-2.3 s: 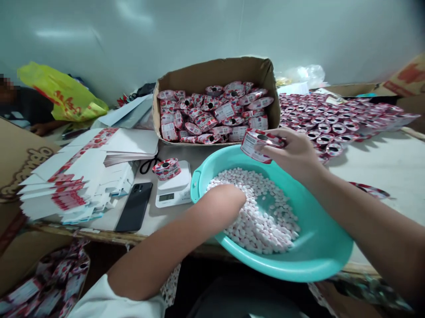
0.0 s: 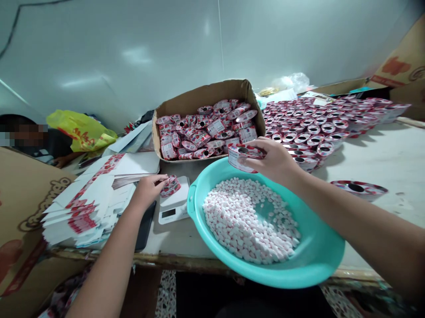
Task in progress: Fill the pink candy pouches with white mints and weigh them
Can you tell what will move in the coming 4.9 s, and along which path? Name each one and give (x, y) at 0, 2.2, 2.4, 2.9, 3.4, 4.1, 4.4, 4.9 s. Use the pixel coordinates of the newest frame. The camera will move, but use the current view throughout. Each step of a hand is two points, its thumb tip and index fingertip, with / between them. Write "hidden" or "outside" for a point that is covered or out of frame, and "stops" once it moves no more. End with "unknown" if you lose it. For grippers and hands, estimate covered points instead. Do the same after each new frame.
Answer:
pink candy pouch: (170, 186) (257, 163) (397, 182) (372, 206) (376, 198) stops
pink candy pouch: (246, 157) outside hidden hidden (200, 184) (177, 184) stops
left hand: (168, 180)/(169, 177) (298, 172)/(289, 152) outside/(413, 172) outside (202, 194)/(194, 175) (155, 186)/(151, 178) (156, 186)/(154, 178) (158, 186)/(157, 178)
right hand: (238, 158)/(241, 150) outside unknown

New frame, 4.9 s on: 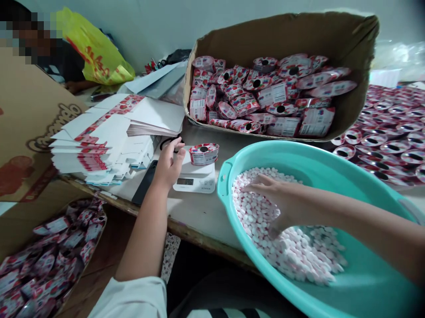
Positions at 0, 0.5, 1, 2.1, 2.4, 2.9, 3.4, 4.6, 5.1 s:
pink candy pouch: (204, 154) (204, 152) (223, 139) (236, 149) (197, 138) (189, 152) stops
pink candy pouch: hidden hidden hidden hidden hidden hidden (248, 124) (278, 158) (278, 155)
left hand: (183, 149)/(181, 138) (199, 158)/(186, 136) (220, 150)/(222, 131) (226, 156)/(239, 140) (199, 147)/(195, 131) (213, 126)/(204, 112) (256, 132)/(245, 124) (286, 130)/(276, 155) (282, 123)/(279, 150)
right hand: (271, 235)/(241, 188) (274, 233)/(242, 192) (275, 240)/(239, 186) (282, 245)/(240, 185) (277, 241)/(241, 184) (279, 238)/(243, 189) (291, 240)/(248, 182) (312, 171)/(298, 161) (299, 156)/(282, 141)

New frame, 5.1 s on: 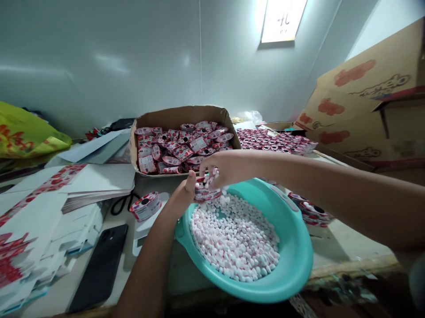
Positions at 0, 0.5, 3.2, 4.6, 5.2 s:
pink candy pouch: (207, 187) (206, 181) (216, 201) (213, 202) (215, 198)
left hand: (198, 169)/(209, 183) (213, 185)/(212, 179) (216, 212)/(218, 205) (221, 211)/(219, 206) (220, 207)/(222, 202)
right hand: (212, 186)/(203, 179) (244, 260)/(212, 207) unknown

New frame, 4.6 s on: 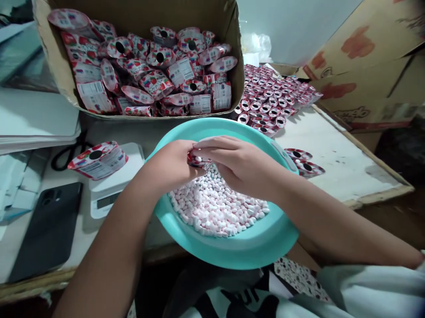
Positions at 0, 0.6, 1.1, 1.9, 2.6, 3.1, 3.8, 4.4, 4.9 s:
pink candy pouch: (98, 161) (98, 161) (98, 161) (98, 161) (98, 161) (98, 161) (98, 161) (98, 161) (106, 157)
pink candy pouch: (198, 158) (200, 155) (195, 155) (196, 155) (201, 153) (201, 151) (201, 155) (203, 141) (197, 143)
left hand: (208, 169)/(206, 163) (206, 165)/(210, 158) (210, 163)/(211, 156) (208, 162)/(214, 147) (208, 161)/(215, 146) (209, 161)/(212, 150) (209, 164)/(213, 154) (164, 159)/(170, 117) (107, 168)/(104, 140)
right hand: (222, 160)/(188, 160) (221, 152)/(202, 148) (227, 154)/(198, 154) (217, 164)/(199, 142) (219, 158)/(207, 139) (219, 153)/(211, 143) (215, 162)/(202, 148) (186, 161)/(180, 139) (175, 150)/(178, 138)

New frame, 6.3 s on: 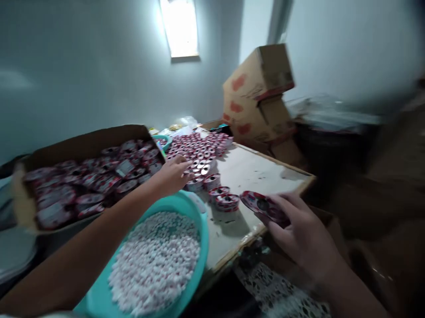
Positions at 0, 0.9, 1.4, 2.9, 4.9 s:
pink candy pouch: (196, 181) (208, 184) stops
pink candy pouch: (264, 208) (58, 267) stops
pink candy pouch: hidden hidden hidden (128, 250) (125, 239)
left hand: (193, 177)/(193, 166) (32, 268)/(25, 253) unknown
right hand: (266, 213)/(260, 201) (179, 285)/(149, 263) unknown

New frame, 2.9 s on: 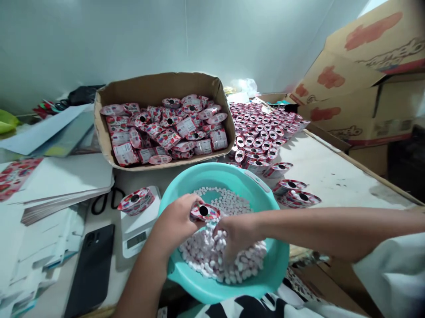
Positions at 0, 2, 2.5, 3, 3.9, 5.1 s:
pink candy pouch: (205, 213) (197, 200) (199, 202) (198, 197) stops
left hand: (204, 219)/(203, 211) (197, 208)/(194, 198) (200, 213)/(199, 205) (198, 208)/(196, 197) (193, 207)/(192, 198) (197, 204)/(193, 196)
right hand: (233, 276)/(216, 243) (191, 242)/(185, 234) (202, 208)/(207, 200) unknown

